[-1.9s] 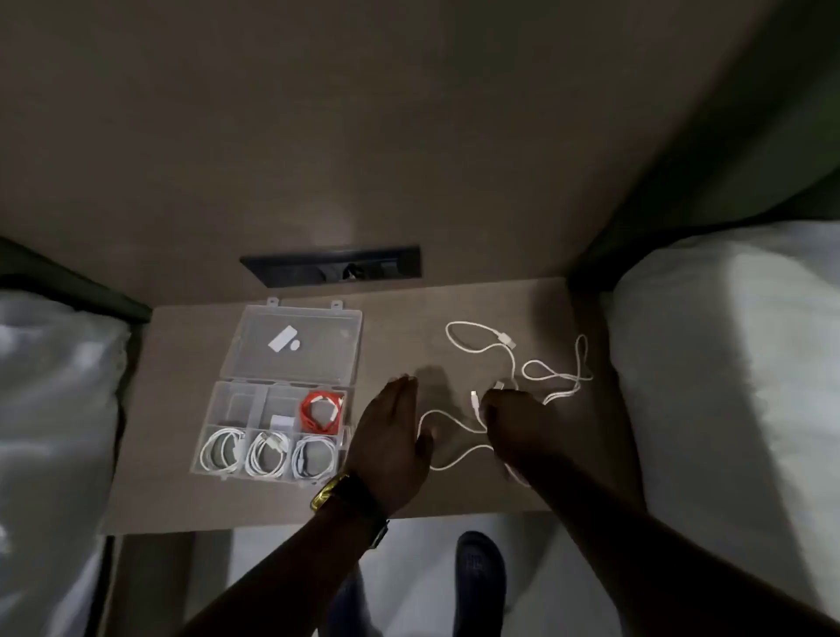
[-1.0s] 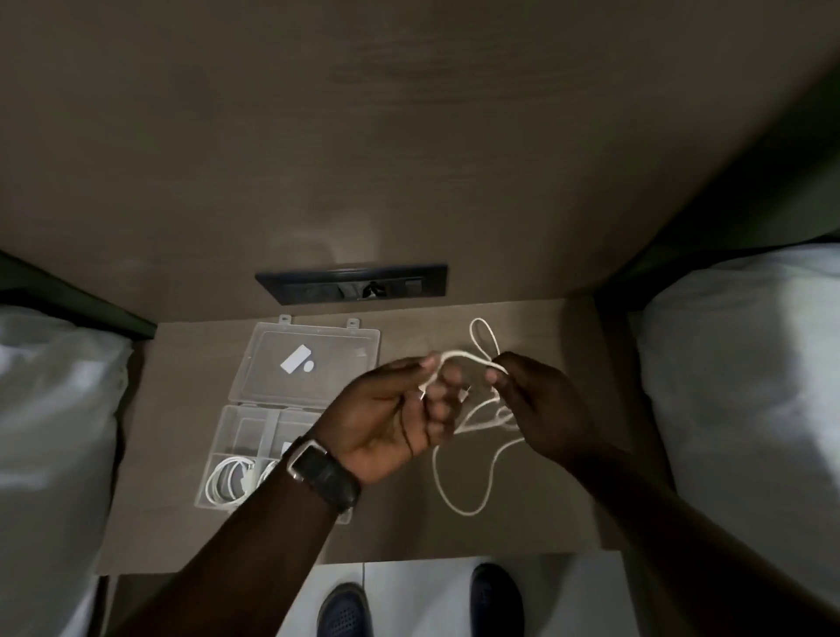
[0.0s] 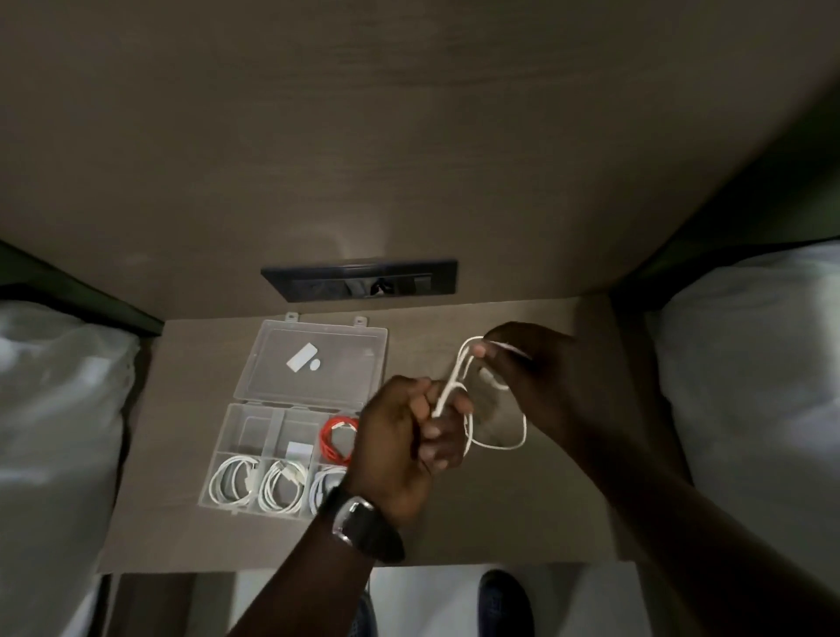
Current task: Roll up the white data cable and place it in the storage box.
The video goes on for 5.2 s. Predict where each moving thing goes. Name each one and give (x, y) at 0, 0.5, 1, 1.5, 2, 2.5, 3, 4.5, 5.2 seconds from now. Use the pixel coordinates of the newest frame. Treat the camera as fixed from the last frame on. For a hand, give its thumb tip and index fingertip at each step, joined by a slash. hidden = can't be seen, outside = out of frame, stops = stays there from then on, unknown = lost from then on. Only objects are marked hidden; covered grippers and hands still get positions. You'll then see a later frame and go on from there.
white data cable: (453, 384) (456, 398) (396, 347) (472, 410) (476, 455) (407, 462) (362, 566) (277, 439) (282, 437)
left hand: (439, 389)/(472, 409) (428, 382)/(439, 402) (327, 295)/(333, 278) (459, 376)/(472, 446) (471, 432)/(479, 489) (429, 461)/(435, 488) (375, 478)/(391, 554) (275, 426)/(283, 426) (279, 452)/(282, 441)
right hand: (479, 341)/(485, 357) (457, 402)/(455, 403) (462, 390)/(460, 398) (537, 327)/(528, 342) (496, 433)/(497, 437) (425, 537)/(407, 534) (382, 524)/(372, 518) (291, 418)/(304, 420) (307, 455)/(306, 433)

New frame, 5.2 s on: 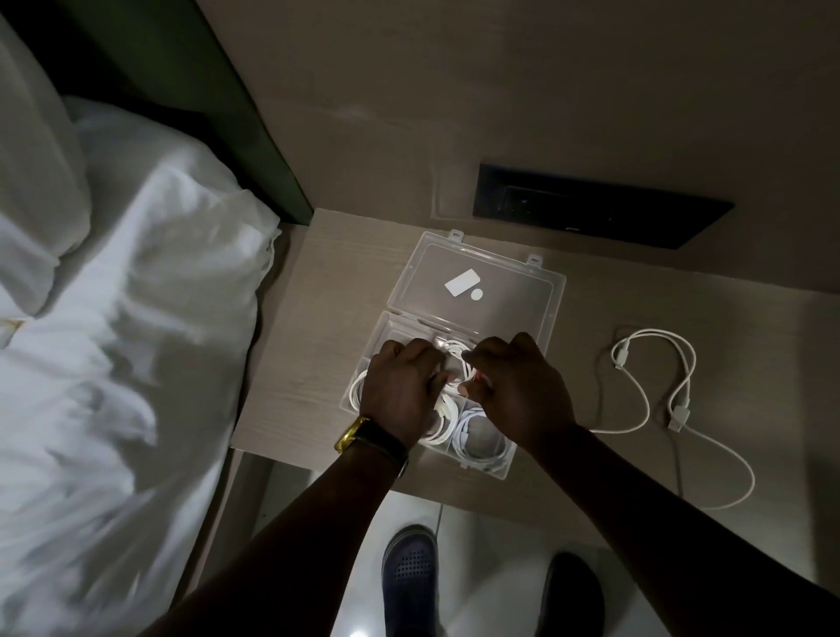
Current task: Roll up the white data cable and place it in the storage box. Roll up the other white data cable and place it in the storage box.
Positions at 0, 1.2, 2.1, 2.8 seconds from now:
white data cable: (672, 397) (672, 397) (631, 415) (769, 399)
left hand: (440, 376)/(439, 366) (445, 376)/(450, 362) (621, 407)/(635, 403) (737, 350)/(789, 353)
right hand: (468, 388)/(468, 364) (481, 377)/(461, 360) (623, 352)/(634, 363) (760, 405)/(750, 436)

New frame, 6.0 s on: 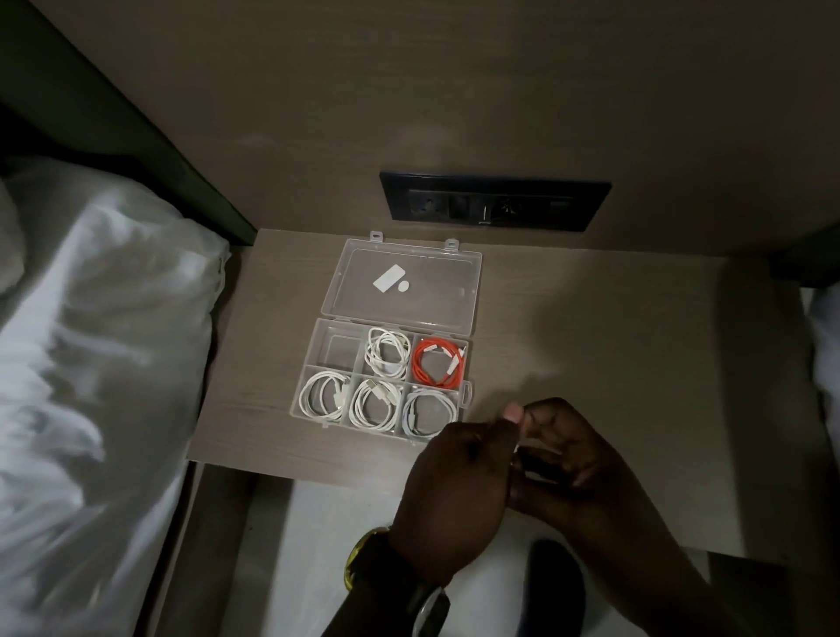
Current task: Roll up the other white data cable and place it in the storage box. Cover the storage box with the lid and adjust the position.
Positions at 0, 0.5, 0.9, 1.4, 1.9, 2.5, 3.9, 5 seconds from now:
white data cable: (516, 450) (343, 407) (285, 335) (285, 341) (294, 353) (304, 357) (311, 368) (311, 368)
clear plastic storage box with hinged lid: (385, 369) (385, 369) (385, 369) (385, 369) (385, 369) (385, 369) (397, 387) (390, 409)
left hand: (519, 400)/(530, 491) (360, 357)/(382, 390) unknown

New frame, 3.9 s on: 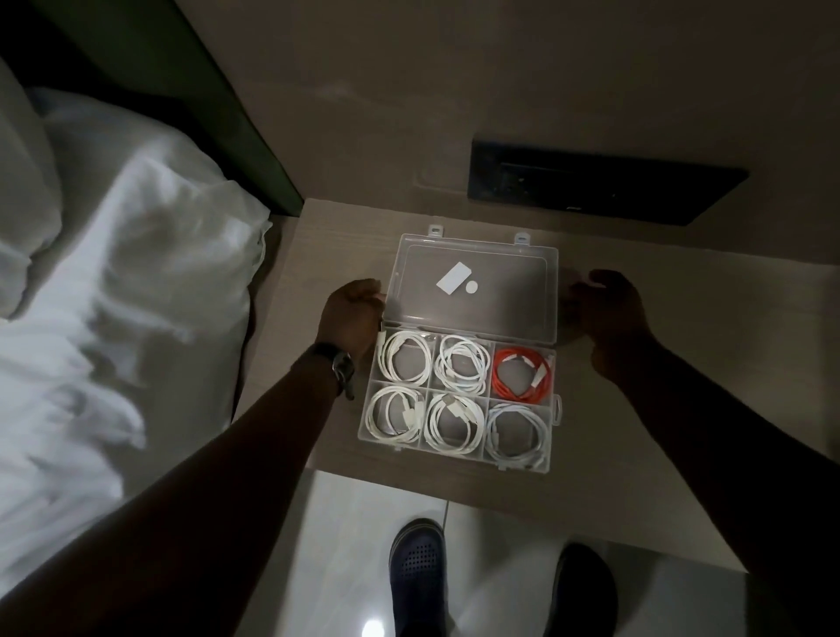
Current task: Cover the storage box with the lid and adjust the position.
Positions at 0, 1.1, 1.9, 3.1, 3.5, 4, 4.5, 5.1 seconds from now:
clear plastic storage box with hinged lid: (461, 384) (464, 410) (473, 407) (479, 400) (530, 356) (547, 276) stops
left hand: (381, 307)/(386, 291) (410, 488)/(376, 365) (412, 470)/(384, 372) (421, 449)/(388, 367) (436, 356)/(433, 309) (459, 307)/(461, 270) (456, 288)/(460, 255) (455, 289)/(457, 256)
right hand: (570, 289)/(576, 273) (501, 496)/(537, 379) (505, 486)/(539, 391) (519, 466)/(546, 391) (580, 388)/(624, 339) (616, 289)/(638, 252) (612, 285)/(643, 250) (610, 283)/(638, 251)

